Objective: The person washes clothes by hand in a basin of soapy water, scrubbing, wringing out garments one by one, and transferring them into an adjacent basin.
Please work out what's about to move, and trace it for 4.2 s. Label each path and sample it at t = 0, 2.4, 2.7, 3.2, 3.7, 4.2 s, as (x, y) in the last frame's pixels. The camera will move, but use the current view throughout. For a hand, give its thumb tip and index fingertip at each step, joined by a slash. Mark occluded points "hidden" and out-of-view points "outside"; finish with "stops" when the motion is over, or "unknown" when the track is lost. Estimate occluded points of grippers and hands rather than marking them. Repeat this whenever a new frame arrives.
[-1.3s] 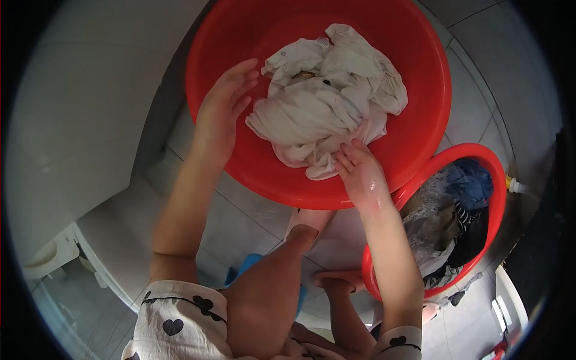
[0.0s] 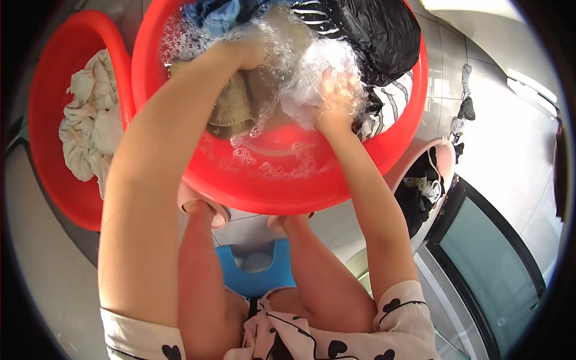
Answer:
white shirt with black lettering: (317, 83) (268, 99) (278, 94) (300, 109) (268, 108) (280, 136)
left hand: (267, 58)/(248, 54) (245, 81)/(260, 63) (255, 68)/(265, 42) (262, 97)/(273, 69) (259, 106)/(265, 88) (289, 117)/(288, 107)
right hand: (309, 106)/(323, 72) (285, 101)/(313, 86) (299, 81)/(289, 79) (325, 112)/(327, 90) (292, 109)/(296, 96) (300, 112)/(290, 102)

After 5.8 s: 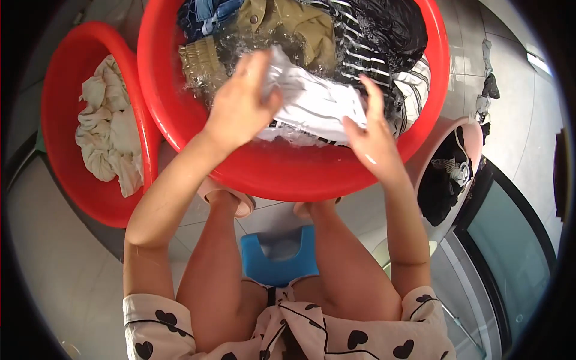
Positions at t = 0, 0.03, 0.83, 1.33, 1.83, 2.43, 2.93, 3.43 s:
white shirt with black lettering: (311, 103) (309, 106) (293, 100) (309, 114) (293, 123) (298, 99) (290, 112) (290, 88)
left hand: (268, 90)/(266, 57) (274, 100)/(276, 68) (336, 153)/(328, 143) (294, 114)/(300, 89) (293, 89)/(292, 76) (222, 98)/(216, 84) (289, 120)/(289, 85) (274, 69)/(268, 60)
right hand: (346, 112)/(359, 79) (334, 112)/(345, 80) (321, 93)/(297, 86) (321, 113)/(332, 78) (307, 75)/(296, 75) (364, 104)/(367, 72) (307, 127)/(315, 92) (316, 78)/(323, 62)

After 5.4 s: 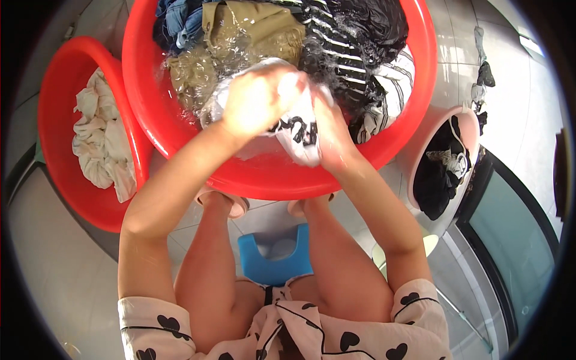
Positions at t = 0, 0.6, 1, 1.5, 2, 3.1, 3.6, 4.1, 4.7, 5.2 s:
white shirt with black lettering: (290, 117) (271, 104) (291, 87) (286, 88) (294, 86) (296, 150) (313, 160) (322, 158) (320, 141) (154, 119)
left hand: (298, 88)/(290, 78) (254, 65)/(261, 40) (256, 69)/(257, 38) (263, 90)/(261, 71) (273, 89)/(276, 70) (233, 104)/(283, 81) (317, 203)/(309, 194) (269, 123)/(288, 127) (275, 127)/(298, 129) (81, 175)/(87, 157)
right hand: (308, 94)/(301, 85) (283, 89)/(292, 65) (329, 96)/(328, 83) (295, 109)/(298, 81) (302, 101)/(306, 86) (326, 156)/(293, 144) (293, 127)/(269, 140) (302, 166)/(301, 148) (300, 138)/(289, 118) (111, 150)/(120, 117)

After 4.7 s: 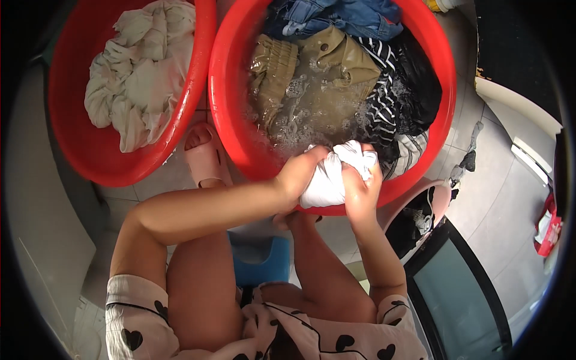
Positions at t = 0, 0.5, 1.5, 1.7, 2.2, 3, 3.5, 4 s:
white shirt with black lettering: (335, 173) (215, 91) (104, 115) stops
black garment with white stripes: (383, 94) (383, 94) (383, 94) (374, 90) (369, 135) (378, 159) (335, 123) (339, 132)
left hand: (322, 151)/(335, 160) (120, 101)/(134, 85) (330, 135)/(349, 114) (343, 122)/(358, 93) (321, 85)/(322, 64) (316, 156)/(318, 140) (314, 94)/(314, 73) (349, 118)/(346, 96)
right hand: (343, 168)/(342, 151) (196, 97)/(209, 69) (357, 135)/(385, 106) (353, 126)/(384, 101) (341, 198)/(339, 183) (406, 172)/(411, 163) (322, 120)/(336, 101) (359, 94)/(343, 91)

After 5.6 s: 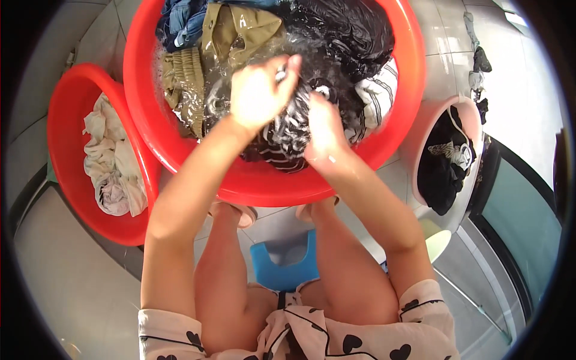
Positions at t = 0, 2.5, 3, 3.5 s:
black garment with white stripes: (290, 121) (273, 119) (266, 113) (259, 157)
left hand: (292, 61)/(283, 74) (253, 46)/(266, 29) (238, 135)/(230, 102) (191, 199)/(211, 137)
right hand: (310, 90)/(293, 87) (305, 79)/(313, 60) (287, 152)/(292, 118) (311, 103)/(292, 89)

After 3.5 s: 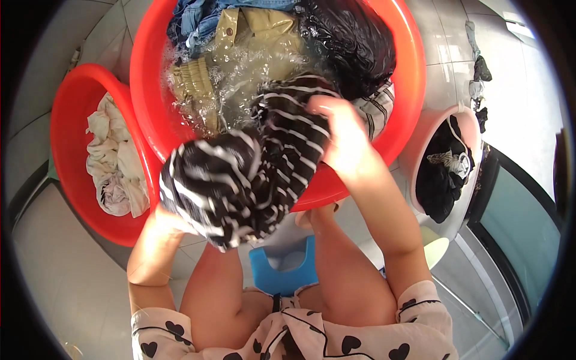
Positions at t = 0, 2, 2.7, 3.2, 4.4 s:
black garment with white stripes: (252, 166) (271, 133) (268, 132) (261, 130) (269, 133)
left hand: (189, 207)/(207, 148) (288, 91)/(283, 74) (269, 119)/(273, 93) (260, 104)/(256, 72) (264, 88)/(259, 68)
right hand: (302, 115)/(284, 101) (306, 68)/(296, 71) (292, 123)/(295, 87) (291, 91)/(288, 79) (287, 91)/(299, 73)

